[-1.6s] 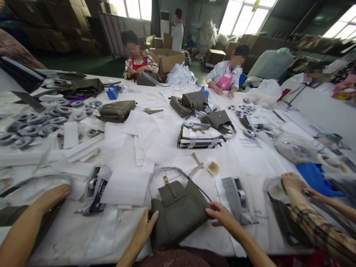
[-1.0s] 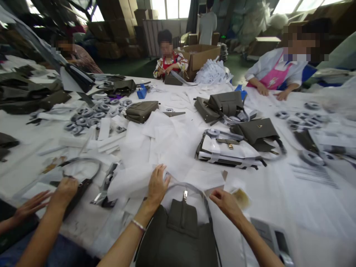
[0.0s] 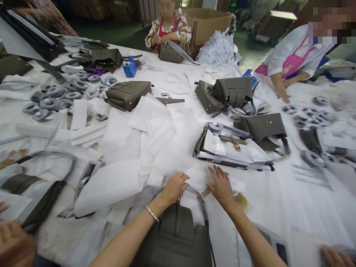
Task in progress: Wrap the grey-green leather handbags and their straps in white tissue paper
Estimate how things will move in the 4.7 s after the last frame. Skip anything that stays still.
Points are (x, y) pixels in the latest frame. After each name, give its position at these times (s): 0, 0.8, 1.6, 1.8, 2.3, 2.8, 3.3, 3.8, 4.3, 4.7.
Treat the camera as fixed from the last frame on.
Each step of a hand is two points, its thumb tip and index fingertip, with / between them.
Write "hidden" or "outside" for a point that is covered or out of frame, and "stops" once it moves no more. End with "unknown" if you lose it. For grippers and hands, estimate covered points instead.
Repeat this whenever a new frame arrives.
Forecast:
folded white tissue strip: (222, 180) (264, 159) (247, 147) (247, 145) (243, 143) (238, 148) (236, 147) (244, 143) (237, 147) (236, 149)
left hand: (186, 184)/(189, 180) (215, 151)/(215, 150) (218, 149)/(216, 138) (219, 144)/(214, 137) (219, 142)/(213, 134) (208, 141)/(207, 135) (209, 146)/(206, 138) (240, 149)/(247, 143) (239, 146)/(235, 147) (236, 154)/(235, 154)
right hand: (211, 183)/(208, 171) (253, 155)/(245, 155) (223, 141)/(221, 138) (224, 140)/(221, 139) (219, 140)/(218, 141) (217, 142)/(215, 139) (219, 143)/(214, 138) (256, 147)/(253, 145) (242, 154)/(245, 152) (257, 153)/(253, 150)

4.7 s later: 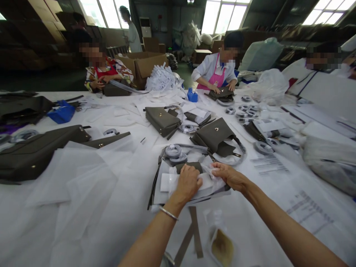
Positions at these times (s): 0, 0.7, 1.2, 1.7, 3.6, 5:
grey-green leather handbag: (215, 136) (215, 136) (168, 143) (98, 155) (125, 158) (125, 158)
folded white tissue strip: (186, 182) (184, 183) (221, 172) stops
left hand: (199, 178)/(198, 179) (202, 176)/(201, 165) (205, 178)/(201, 165) (204, 179)/(201, 166) outside outside
right hand: (213, 172)/(212, 168) (220, 151)/(221, 154) unknown

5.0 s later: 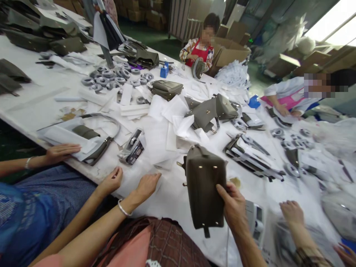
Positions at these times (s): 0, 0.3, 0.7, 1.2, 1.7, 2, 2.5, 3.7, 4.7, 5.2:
grey-green leather handbag: (206, 187) (185, 188) (181, 189) (190, 192) (191, 190) (192, 191) (190, 193) (194, 191) (205, 189) (205, 189)
white tissue sheet: (159, 189) (159, 189) (159, 189) (159, 189) (159, 189) (159, 189) (159, 189) (159, 189) (184, 192) (222, 179)
left hand: (156, 177)/(161, 176) (154, 175)/(161, 171) (171, 205)/(180, 192) (183, 201)/(188, 198) (179, 209)/(190, 196) (178, 211)/(188, 196) (178, 207)/(186, 197) (174, 202)/(180, 190) (176, 195)/(185, 188) (209, 177)/(222, 178)
right hand: (217, 185)/(217, 185) (202, 223)/(201, 229) (189, 211)/(189, 194) (202, 213)/(194, 201) (199, 211)/(194, 196) (191, 194)/(189, 194) (189, 193)/(188, 195) (192, 192)/(195, 199) (200, 187)/(200, 169) (230, 184)/(221, 181)

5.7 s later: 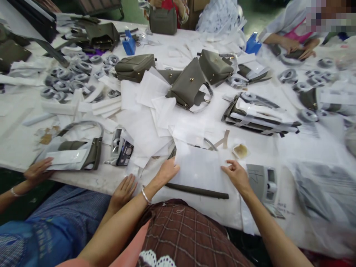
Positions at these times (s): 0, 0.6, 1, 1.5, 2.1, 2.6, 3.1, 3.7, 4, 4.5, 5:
grey-green leather handbag: (199, 179) (199, 179) (195, 175) (194, 177) (194, 176) (193, 176) (191, 177) (193, 176) (194, 173) (192, 173) (191, 175)
white tissue sheet: (200, 168) (199, 169) (196, 170) (193, 174) (194, 173) (194, 172) (192, 175) (191, 179) (192, 183) (191, 187) (190, 188)
left hand: (177, 166)/(181, 163) (174, 168)/(177, 164) (193, 186)/(194, 185) (192, 189)/(190, 187) (191, 182)/(191, 182) (186, 179)/(190, 179) (192, 179)/(194, 176) (190, 172)/(189, 164) (190, 170)/(186, 164) (189, 174)/(184, 169) (190, 178)/(185, 173)

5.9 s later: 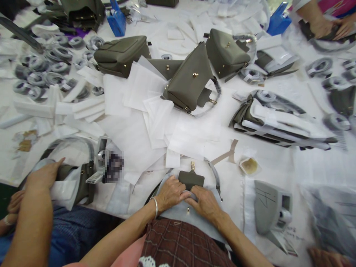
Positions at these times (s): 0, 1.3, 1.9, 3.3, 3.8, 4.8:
grey-green leather handbag: (189, 205) (185, 206) (190, 191) (192, 194) (192, 194) (193, 189)
white tissue sheet: (188, 207) (184, 206) (187, 185) (191, 192) (189, 193) (192, 189)
left hand: (191, 193)/(182, 192) (172, 226)/(179, 209) (186, 196)/(196, 189) (187, 217)/(190, 204) (184, 213)/(182, 208) (184, 187)/(185, 169)
right hand: (186, 197)/(192, 197) (193, 207)/(183, 198) (198, 180)/(192, 173) (192, 200)/(188, 200) (194, 197)/(191, 200) (209, 192)/(211, 180)

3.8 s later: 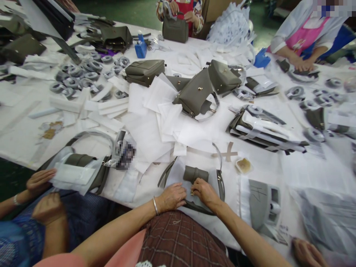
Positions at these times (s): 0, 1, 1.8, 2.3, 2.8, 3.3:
white tissue sheet: (191, 187) (194, 182) (191, 180) (193, 182) (194, 182) (194, 190)
left hand: (186, 204)/(184, 200) (187, 179)/(188, 164) (185, 185)/(191, 178) (180, 188)/(190, 185) (180, 191)/(190, 186) (186, 207)/(191, 195)
right hand: (195, 190)/(192, 193) (208, 186)/(210, 175) (204, 192)/(194, 180) (206, 194)/(194, 188) (201, 196)/(193, 188) (201, 200)/(194, 194)

